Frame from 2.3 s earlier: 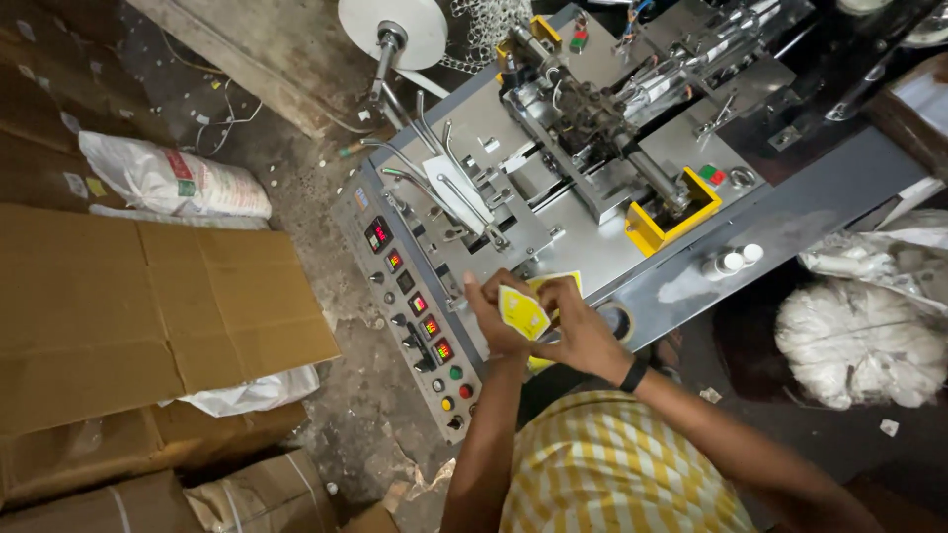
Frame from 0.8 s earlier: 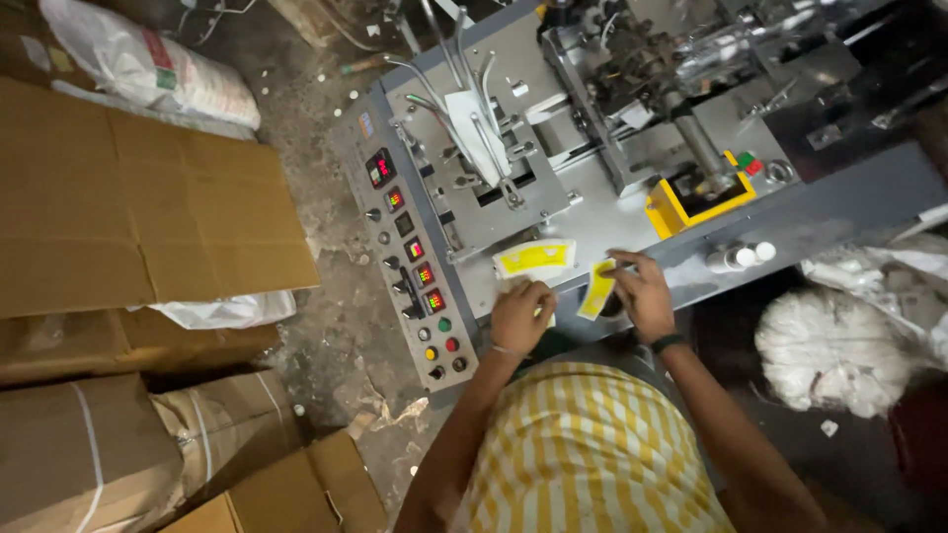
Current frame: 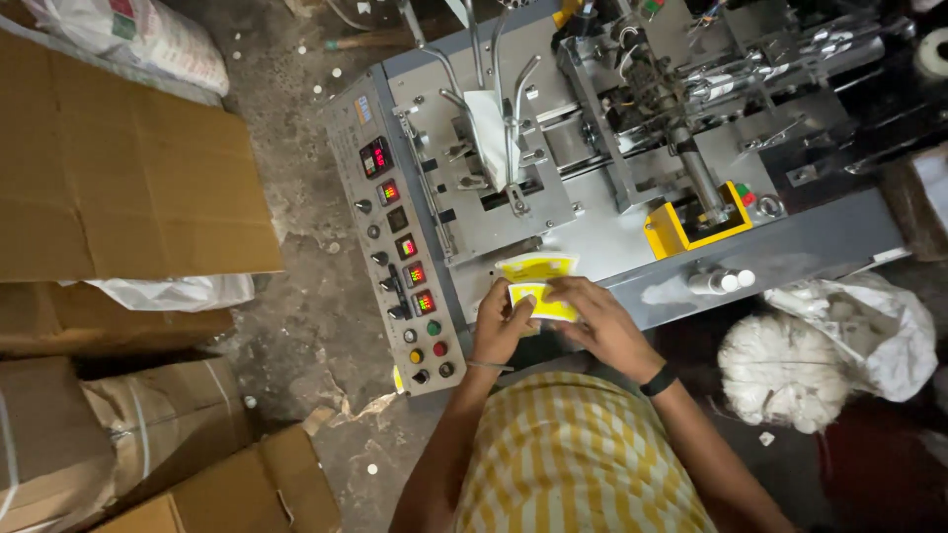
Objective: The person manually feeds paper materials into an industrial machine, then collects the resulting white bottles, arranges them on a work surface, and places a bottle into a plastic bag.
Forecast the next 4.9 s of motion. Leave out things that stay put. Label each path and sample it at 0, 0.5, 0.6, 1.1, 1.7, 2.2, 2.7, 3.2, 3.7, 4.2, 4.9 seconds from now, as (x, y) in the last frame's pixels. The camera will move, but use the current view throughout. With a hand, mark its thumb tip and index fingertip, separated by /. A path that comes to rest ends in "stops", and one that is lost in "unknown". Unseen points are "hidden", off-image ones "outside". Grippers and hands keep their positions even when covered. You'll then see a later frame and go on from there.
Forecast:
stack of yellow and white paper cup blanks: (536, 268) (536, 268) (536, 268) (533, 271) (546, 308) (552, 315) (548, 289) (538, 275) (510, 272) (519, 277) (542, 278)
loose yellow paper cup blank: (542, 301) (539, 307) (530, 302) (526, 329) stops
left hand: (533, 301)/(528, 291) (544, 326)/(533, 297) (549, 316)/(539, 296) (519, 273)/(501, 259) (546, 321)/(530, 307) (558, 324)/(548, 313) (538, 329)/(522, 272) (536, 310)/(510, 261) (535, 303)/(488, 258) (536, 304)/(506, 264) (535, 313)/(528, 254)
right hand: (557, 331)/(552, 295) (550, 345)/(544, 319) (554, 332)/(552, 314) (557, 288)/(557, 259) (566, 298)/(545, 274) (572, 333)/(540, 294) (574, 318)/(560, 261) (557, 305)/(547, 252) (513, 307)/(518, 238) (522, 315)/(517, 242) (559, 302)/(557, 247)

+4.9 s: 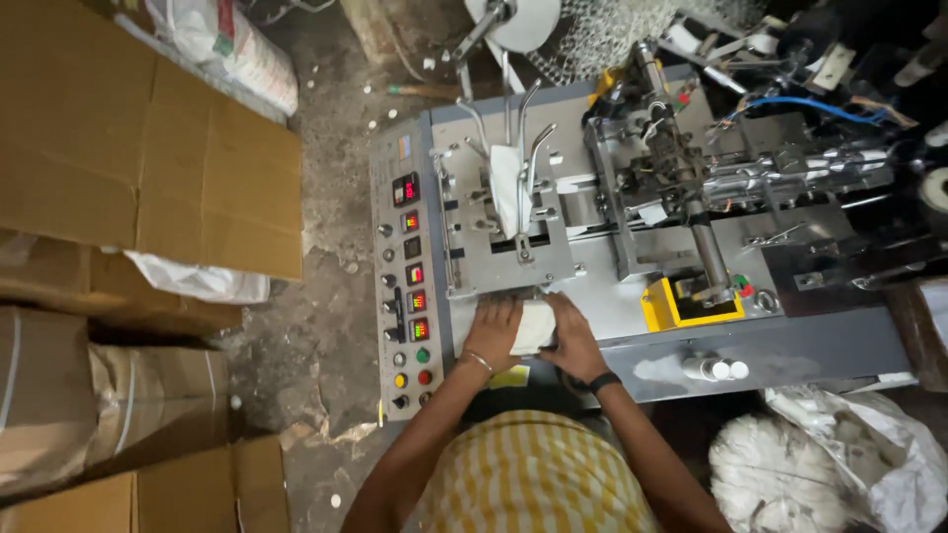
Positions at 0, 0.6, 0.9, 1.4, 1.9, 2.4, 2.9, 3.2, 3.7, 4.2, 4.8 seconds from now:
stack of yellow and white paper cup blanks: (532, 326) (498, 322) (498, 326) (528, 317) (508, 311) (506, 317) (513, 325) (513, 321) (533, 321) (503, 321) (504, 327)
left hand: (517, 356)/(519, 298) (517, 340)/(482, 295) (504, 347)/(485, 295) (511, 346)/(510, 299) (516, 341)/(487, 293) (515, 342)/(488, 294) (513, 336)/(488, 295) (514, 345)/(490, 298) (516, 351)/(512, 300) (519, 343)/(492, 300) (505, 334)/(489, 297)
right hand: (540, 349)/(546, 295) (506, 347)/(502, 289) (511, 348)/(499, 295) (537, 341)/(538, 293) (513, 336)/(516, 276) (498, 279)/(506, 234) (531, 400)/(519, 364) (537, 365)/(537, 326) (551, 341)/(547, 295) (514, 349)/(506, 293) (491, 362)/(504, 304)

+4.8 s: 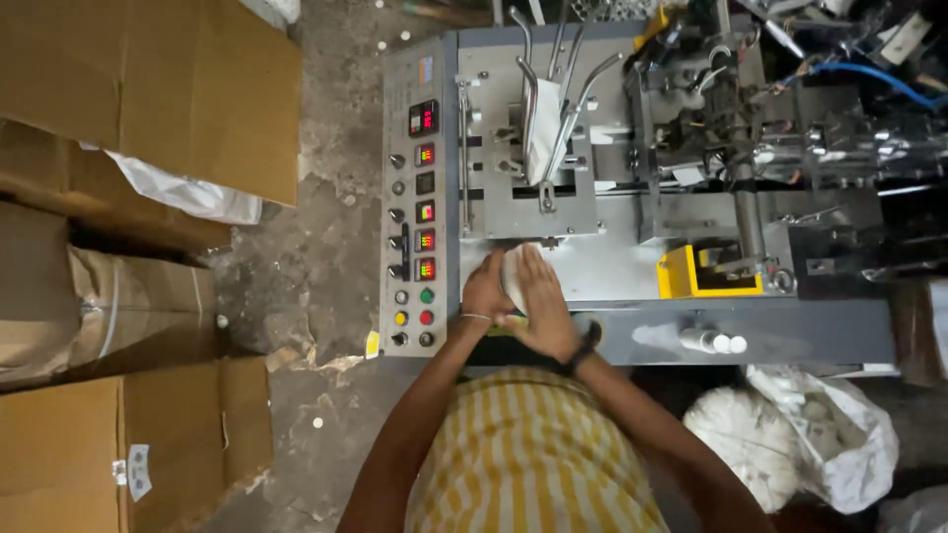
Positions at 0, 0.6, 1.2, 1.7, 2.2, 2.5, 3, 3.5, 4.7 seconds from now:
stack of yellow and white paper cup blanks: (515, 277) (529, 270) (535, 285) (555, 255) outside (562, 78) (542, 110) (542, 119) (533, 121)
left hand: (513, 284)/(501, 244) (523, 295)/(511, 253) (516, 315)/(522, 267) (514, 298)/(527, 219) (472, 173)/(467, 171) (485, 161)/(477, 166) (509, 87)/(505, 66) (519, 102)/(535, 85) (494, 140)/(495, 110)
right hand: (501, 310)/(521, 252) (549, 301)/(566, 244) (553, 308)/(557, 267) (589, 278)/(600, 217) (577, 70)/(588, 6) (583, 132)/(585, 92) (570, 164)/(583, 133) (560, 170)/(568, 166) (631, 361)/(637, 343)

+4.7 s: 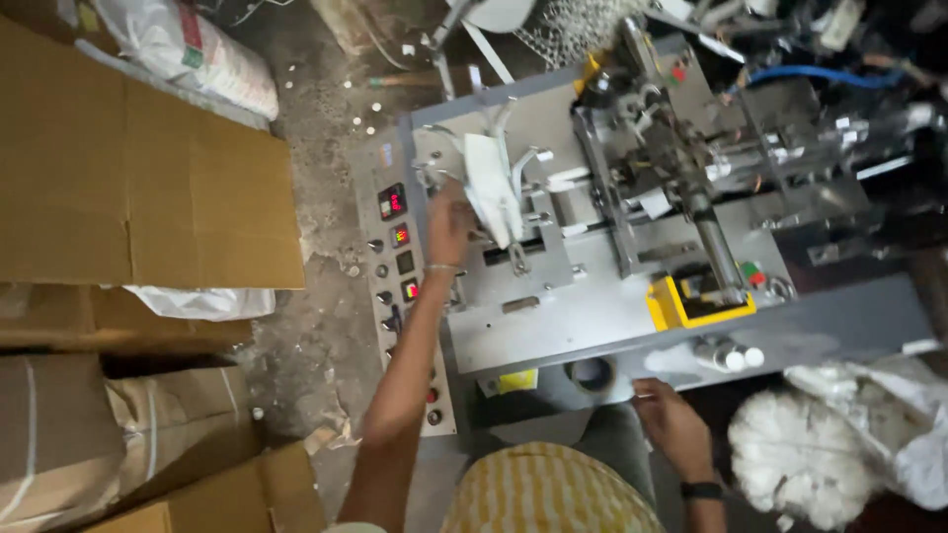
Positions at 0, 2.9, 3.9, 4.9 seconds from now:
long stack of nested white paper cups: hidden outside (873, 340) (833, 337)
left hand: (457, 214)/(451, 188) (642, 366)/(624, 369) (767, 416)/(770, 393) (764, 367)/(736, 371)
right hand: (637, 403)/(640, 383) outside unknown

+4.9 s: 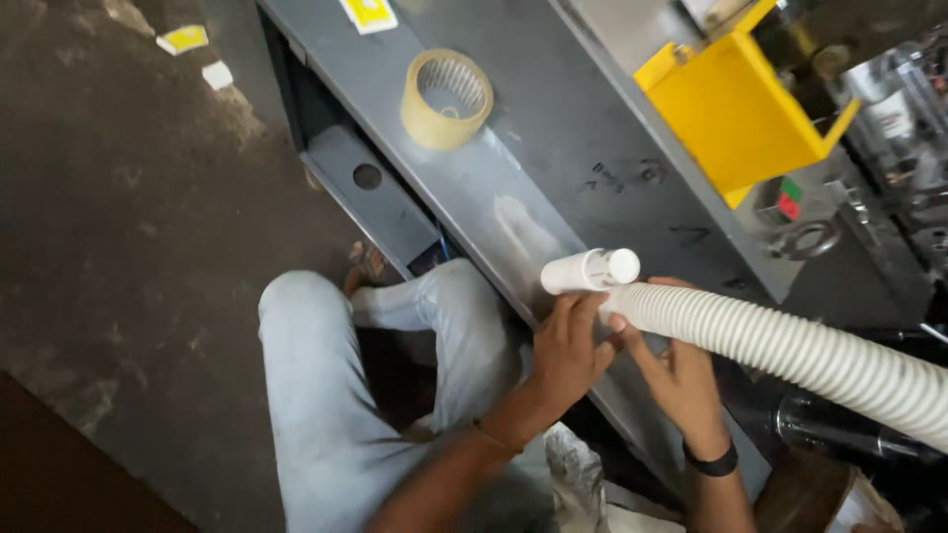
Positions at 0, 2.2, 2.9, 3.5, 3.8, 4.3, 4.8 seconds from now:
long stack of nested white paper cups: (785, 349) (723, 366) (805, 418) (739, 424) (695, 338) (695, 353) (695, 353)
short stack of white paper cups: hidden hidden hidden (693, 406) (676, 398) (668, 412) (721, 430)
left hand: (619, 338)/(601, 294) (674, 399)/(642, 344) (648, 400)/(628, 360) (655, 424)/(649, 383) (612, 432)/(620, 420) (611, 443)/(608, 429) (659, 476)/(651, 459)
right hand: (617, 325)/(635, 294) (728, 375)/(735, 352) (729, 418)/(774, 380) (710, 432)/(761, 404) (665, 293)/(697, 284) unknown

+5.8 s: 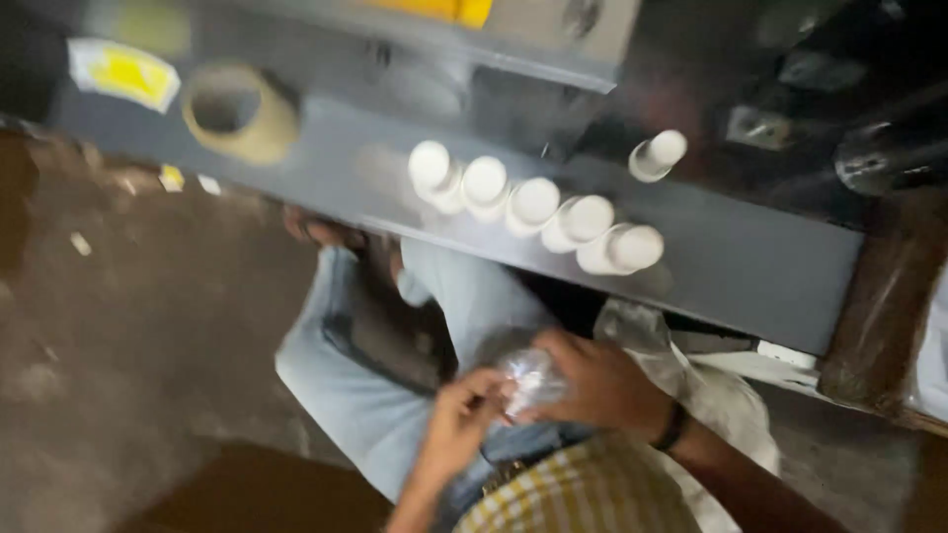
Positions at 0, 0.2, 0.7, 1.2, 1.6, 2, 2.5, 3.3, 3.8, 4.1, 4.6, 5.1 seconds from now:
short stack of white paper cups: (621, 250) (621, 250) (621, 250) (621, 250) (621, 250) (621, 250) (614, 253) (496, 438) (526, 395) (486, 333) hidden hidden
bunch of clear plastic bags: (530, 381) (482, 410) (479, 396) (499, 395) (500, 390) (526, 362) (642, 268) (506, 418) (606, 346) (729, 269) (580, 359) (587, 306)
clear plastic bag: hidden hidden hidden (380, 407) (444, 380) (509, 351) (620, 265) (499, 432) (527, 390) (486, 343) hidden hidden
clear plastic bag: hidden hidden hidden hidden hidden hidden hidden hidden hidden hidden (548, 348) (359, 344)
left hand: (508, 391)/(515, 381) (469, 404)/(462, 415) (445, 390)/(444, 395) (415, 437)/(406, 433) (430, 377)/(424, 368) (513, 360)/(517, 360) (597, 318)/(600, 293) (519, 389)/(523, 357) (513, 372)/(515, 354) (462, 342)/(460, 323) (555, 365)/(567, 350) (320, 350)/(332, 344)
right hand: (523, 421)/(535, 347) (468, 438)/(469, 395) (504, 407)/(486, 373) (489, 429)/(483, 388) (493, 399)/(481, 396) (553, 383)/(552, 372) (675, 264)/(649, 227) (486, 417)/(489, 405) (593, 364)/(573, 325) (726, 283)/(736, 246) (584, 391)/(594, 329) (566, 328)/(572, 313)

